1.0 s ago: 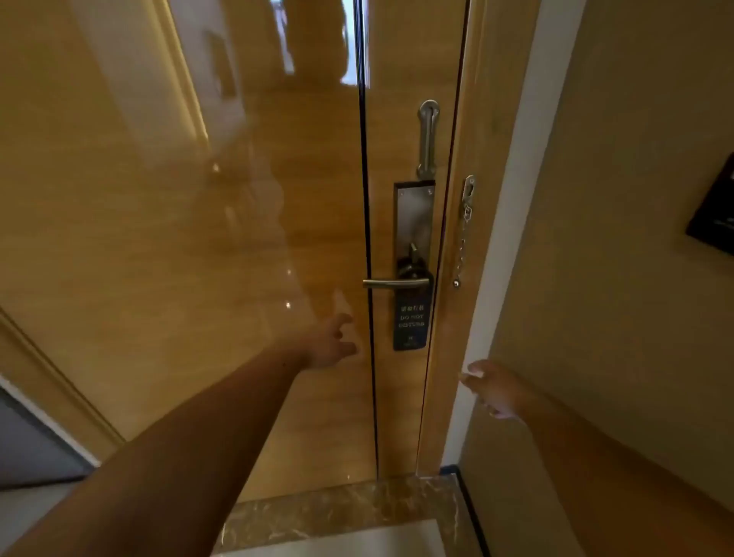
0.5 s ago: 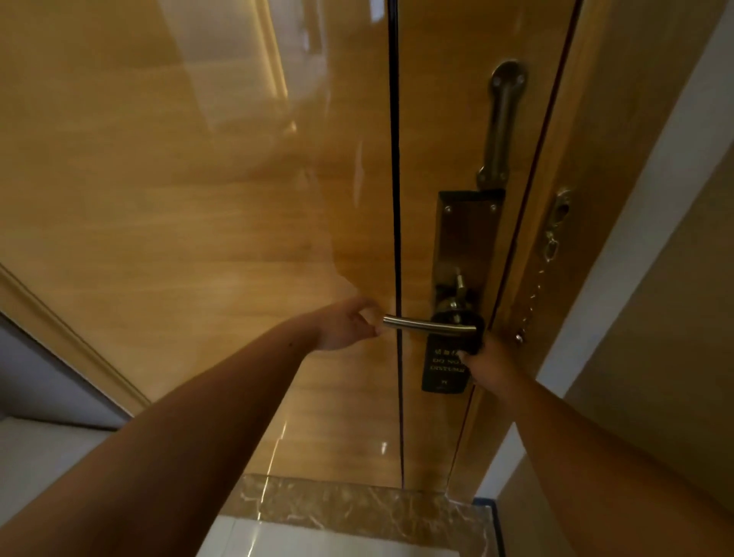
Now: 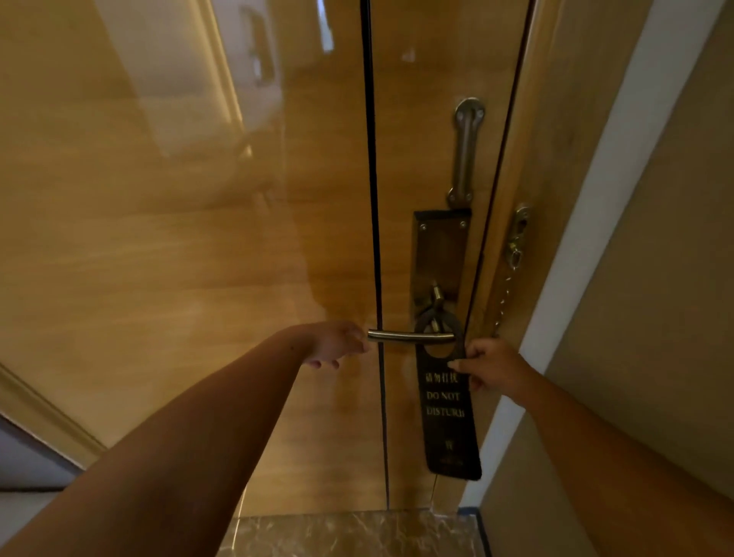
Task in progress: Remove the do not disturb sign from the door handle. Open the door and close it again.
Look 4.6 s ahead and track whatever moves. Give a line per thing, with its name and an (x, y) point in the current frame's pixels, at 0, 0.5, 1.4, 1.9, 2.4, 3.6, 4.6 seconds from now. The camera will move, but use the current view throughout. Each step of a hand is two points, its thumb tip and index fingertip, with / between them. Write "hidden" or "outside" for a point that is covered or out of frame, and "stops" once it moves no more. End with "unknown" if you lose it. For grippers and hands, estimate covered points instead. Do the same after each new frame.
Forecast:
black do not disturb sign: (445, 400) (363, 384) (505, 438) (517, 429) outside outside outside
wooden door with metal handle: (270, 253) (270, 253) (309, 263) (299, 276) (240, 324) outside hidden
left hand: (364, 348)/(365, 341) (338, 292)/(342, 313) (439, 323)/(432, 348) (441, 349)/(441, 376) (444, 546)/outside unknown
right hand: (451, 367)/(463, 368) (380, 349)/(377, 353) (500, 390)/(488, 402) (507, 378)/(494, 384) (552, 534)/(524, 538) outside outside

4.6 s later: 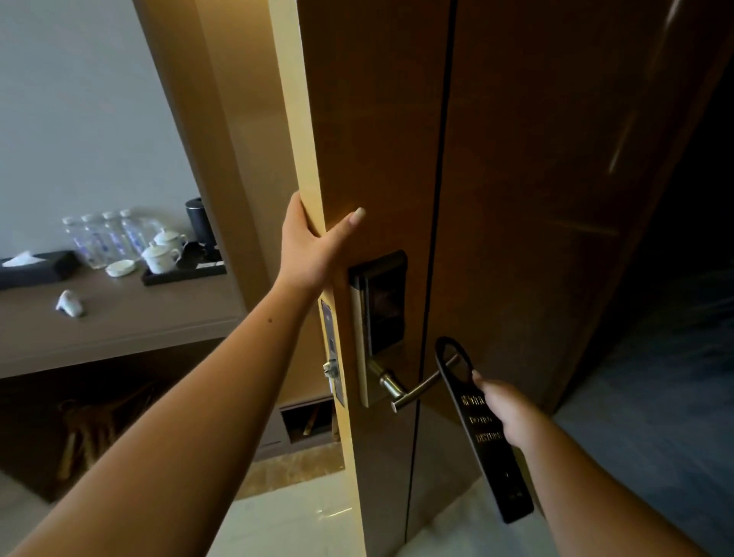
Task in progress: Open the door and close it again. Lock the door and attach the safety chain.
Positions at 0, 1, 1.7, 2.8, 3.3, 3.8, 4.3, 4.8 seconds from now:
black do not disturb sign: (485, 428) (377, 408) (398, 467) hidden hidden hidden hidden hidden
wooden door with metal handle: (470, 241) (448, 244) (480, 259) outside outside outside outside outside
left hand: (362, 214)/(332, 185) (338, 203)/(315, 184) (393, 232)/(358, 205) outside outside outside outside outside
right hand: (469, 372)/(466, 402) (386, 389)/(391, 390) (425, 443)/(428, 442) outside unknown

